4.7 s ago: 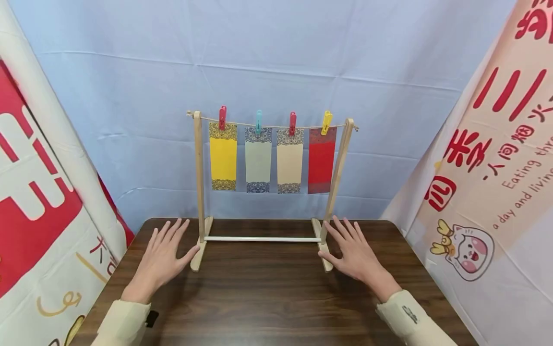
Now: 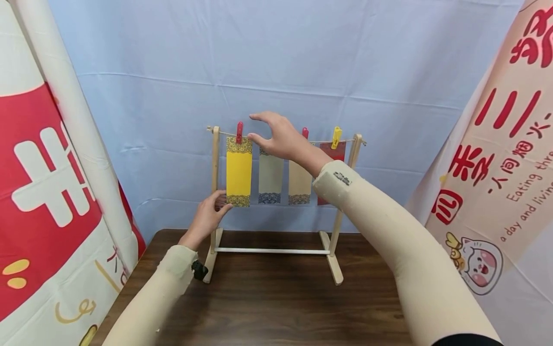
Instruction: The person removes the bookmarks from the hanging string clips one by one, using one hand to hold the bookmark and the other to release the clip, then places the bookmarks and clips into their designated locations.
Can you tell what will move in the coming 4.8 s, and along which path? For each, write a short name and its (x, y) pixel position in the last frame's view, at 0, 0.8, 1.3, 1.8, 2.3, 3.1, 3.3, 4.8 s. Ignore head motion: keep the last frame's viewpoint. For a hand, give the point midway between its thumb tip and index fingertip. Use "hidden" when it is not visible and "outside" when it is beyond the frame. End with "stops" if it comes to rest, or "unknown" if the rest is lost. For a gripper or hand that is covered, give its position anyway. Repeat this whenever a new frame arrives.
yellow bookmark: (239, 173) (238, 174) (238, 173) (239, 173) (239, 173) (236, 177) (236, 177) (234, 184)
red clothespin: (239, 133) (239, 133) (240, 133) (240, 135) (240, 134) (240, 133) (240, 132) (252, 137)
left hand: (237, 198) (237, 201) (237, 201) (238, 201) (237, 200) (235, 203) (234, 203) (232, 211)
right hand: (255, 128) (247, 123) (244, 124) (244, 129) (244, 130) (245, 129) (246, 128) (258, 139)

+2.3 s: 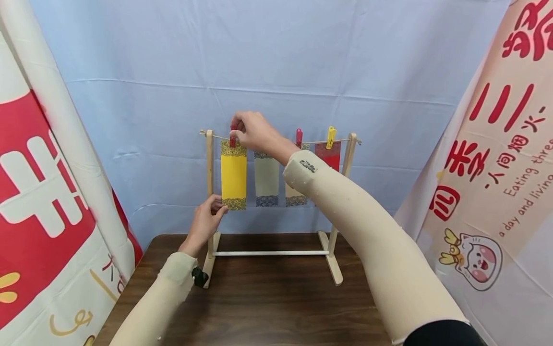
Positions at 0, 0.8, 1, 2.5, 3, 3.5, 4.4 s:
yellow bookmark: (233, 176) (231, 180) (231, 180) (229, 188) (224, 191) (219, 196) (214, 208)
red clothespin: (233, 136) (232, 135) (233, 135) (246, 139) (256, 151) (270, 166) (299, 186)
left hand: (233, 204) (231, 206) (230, 207) (228, 214) (224, 218) (220, 224) (215, 234)
right hand: (237, 132) (238, 131) (239, 130) (252, 141) (261, 152) (274, 165) (303, 184)

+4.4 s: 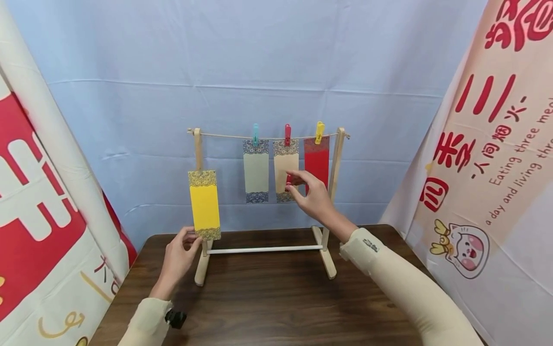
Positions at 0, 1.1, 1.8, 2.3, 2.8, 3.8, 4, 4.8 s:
yellow bookmark: (205, 207) (192, 217) (184, 224) (181, 230) (180, 238) (181, 251) (181, 252) (186, 260)
red clothespin: (289, 183) (311, 203) (326, 220) (334, 231) (342, 240) (344, 245) (344, 247) (345, 252)
left hand: (207, 234) (195, 246) (186, 254) (180, 259) (178, 265) (176, 273) stops
right hand: (292, 180) (316, 202) (329, 219) (338, 231) (346, 239) (349, 245) (349, 246) (349, 251)

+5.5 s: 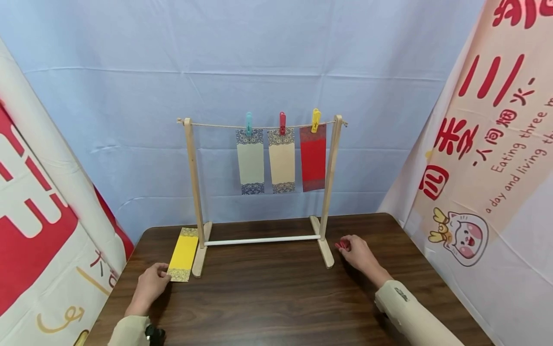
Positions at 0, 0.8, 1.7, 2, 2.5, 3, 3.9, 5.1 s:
red clothespin: (344, 245) (342, 249) (342, 256) stops
left hand: (174, 271) (174, 271) (174, 269) (177, 267) (185, 261) (194, 255) (211, 243) (224, 224)
right hand: (347, 245) (346, 248) (347, 242) (343, 239) (338, 234) (331, 231) (320, 222) (309, 207)

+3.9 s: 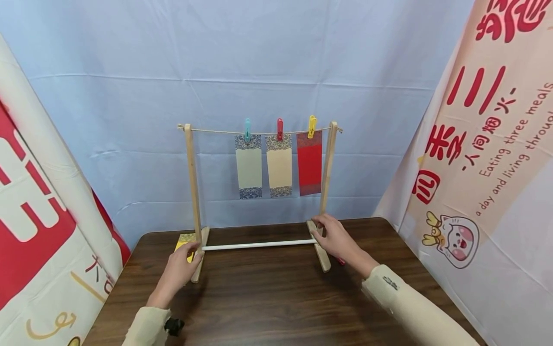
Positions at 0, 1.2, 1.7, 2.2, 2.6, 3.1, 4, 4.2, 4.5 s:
left hand: (209, 246) (222, 228) (225, 222) (230, 217) (233, 213) (238, 208) (245, 198) stops
right hand: (316, 226) (306, 210) (301, 206) (295, 200) (291, 193) (286, 186) (278, 174) (277, 172) (275, 168)

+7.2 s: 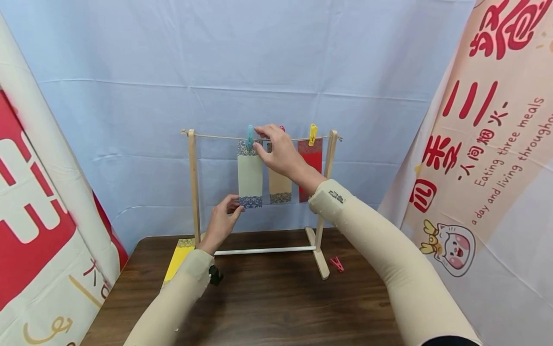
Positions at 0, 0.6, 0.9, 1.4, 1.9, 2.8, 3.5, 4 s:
right hand: (261, 138) (257, 134) (258, 132) (256, 130) (255, 128) (254, 132) stops

